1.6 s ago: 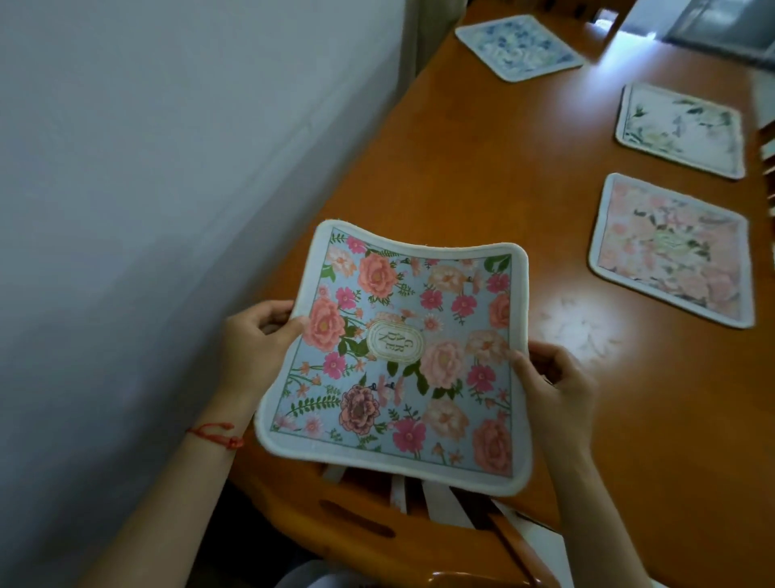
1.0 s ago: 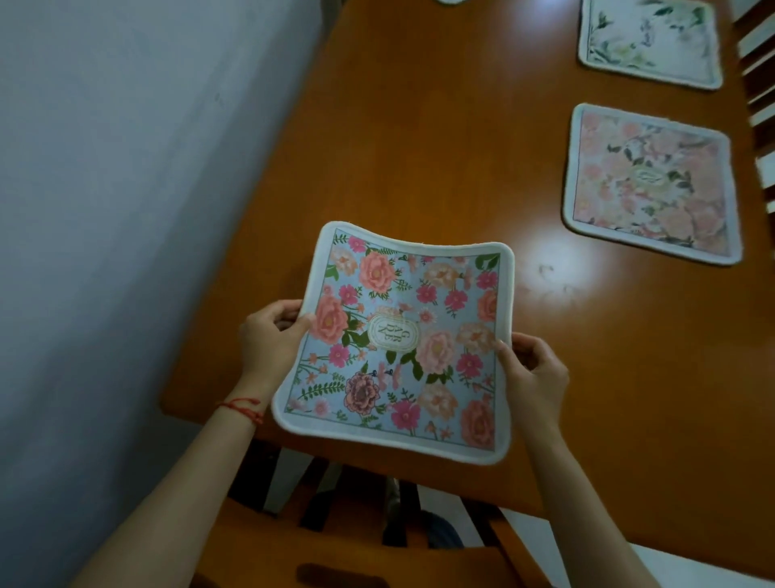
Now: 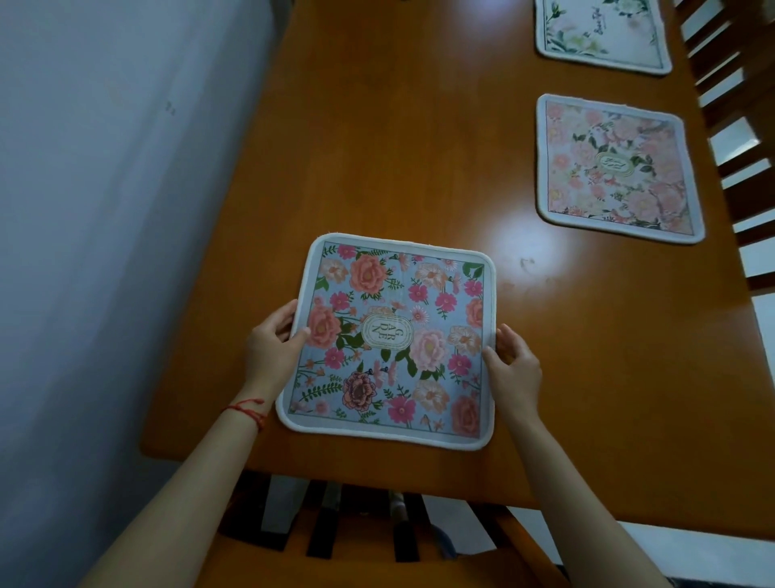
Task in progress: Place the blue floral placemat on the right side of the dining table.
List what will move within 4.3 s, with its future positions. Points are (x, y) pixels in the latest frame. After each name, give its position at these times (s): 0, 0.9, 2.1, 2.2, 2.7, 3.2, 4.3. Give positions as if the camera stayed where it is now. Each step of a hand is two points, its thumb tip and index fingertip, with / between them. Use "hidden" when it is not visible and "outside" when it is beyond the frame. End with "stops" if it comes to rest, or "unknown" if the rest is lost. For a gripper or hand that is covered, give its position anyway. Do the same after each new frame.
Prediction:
left hand: (309, 325)/(294, 298) (321, 382)/(301, 354) (307, 270)/(300, 248) (307, 271)/(301, 249) (297, 297)/(289, 273) (292, 345)/(284, 322) (284, 334)/(276, 313)
right hand: (484, 343)/(502, 321) (453, 264)/(475, 240) (487, 369)/(508, 348) (477, 367)/(498, 348) (479, 340)/(501, 323) (481, 308)/(499, 289) (470, 340)/(489, 317)

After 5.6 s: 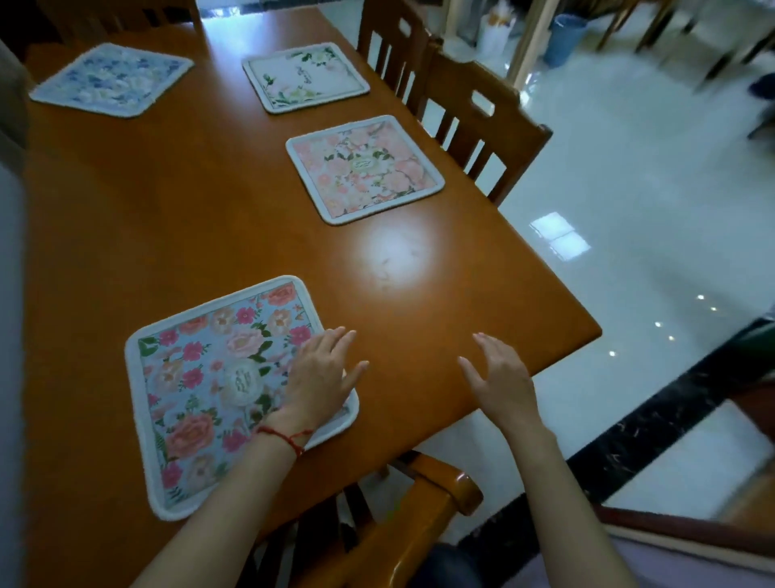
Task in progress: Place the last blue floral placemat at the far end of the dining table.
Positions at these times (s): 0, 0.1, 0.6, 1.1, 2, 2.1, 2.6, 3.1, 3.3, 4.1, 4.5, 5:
left hand: (365, 362)/(351, 333) (398, 364)/(385, 336) (578, 382)/(567, 349) (700, 348)/(645, 334) (774, 201)/(716, 208) outside/(726, 195) (714, 117)/(669, 131) (634, 64)/(598, 83) (613, 51)/(580, 72) outside/(481, 22) outside/(445, 0) outside
right hand: (459, 357)/(473, 329) (498, 368)/(514, 343) (692, 432)/(712, 419) outside outside outside outside (686, 62)/(678, 62) (657, 43)/(648, 43) outside outside outside

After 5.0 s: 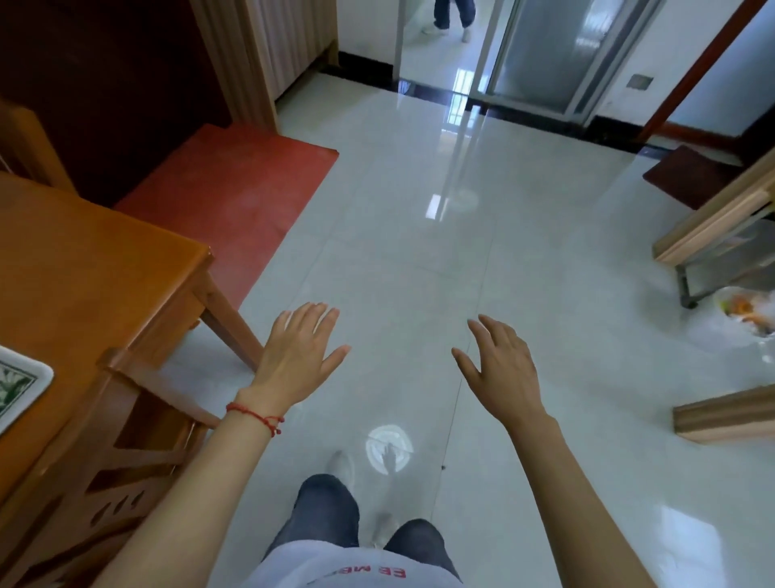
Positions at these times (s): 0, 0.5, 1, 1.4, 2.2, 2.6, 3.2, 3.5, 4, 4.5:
left hand: (343, 344)/(325, 322) (313, 198)/(299, 192) (302, 136)/(286, 138) (281, 101)/(262, 107) (142, 47)/(126, 73) (79, 23)/(67, 54) outside outside outside outside
right hand: (457, 346)/(472, 330) (404, 192)/(419, 189) (372, 111)/(380, 110) (338, 71)/(342, 70) (188, 21)/(188, 26) outside/(106, 1) outside outside outside outside

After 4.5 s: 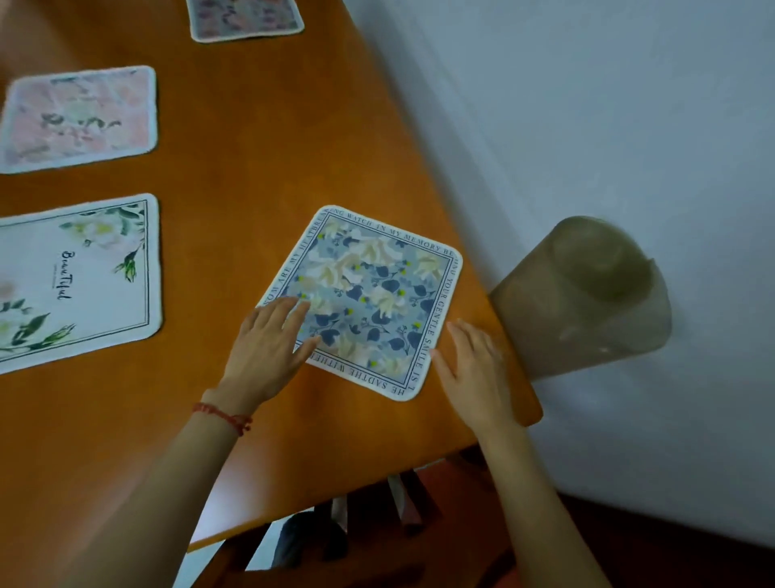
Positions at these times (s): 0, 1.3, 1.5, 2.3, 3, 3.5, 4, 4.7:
blue placemat with white lilies and lettered border: (362, 298) (357, 307) (352, 314) (304, 340) (300, 355) (311, 353) (312, 355) (319, 353)
left hand: (324, 331)/(302, 310) (276, 292)/(277, 286) (272, 298)/(269, 295) (212, 372)/(207, 375) (210, 394)/(204, 394) (219, 393)/(213, 395) (220, 394)/(214, 395) (228, 393)/(223, 391)
right hand: (432, 347)/(447, 319) (435, 332)/(443, 321) (434, 335)/(437, 323) (390, 324)/(391, 307) (388, 336)/(392, 318) (397, 333)/(401, 316) (398, 334)/(400, 317) (405, 333)/(408, 316)

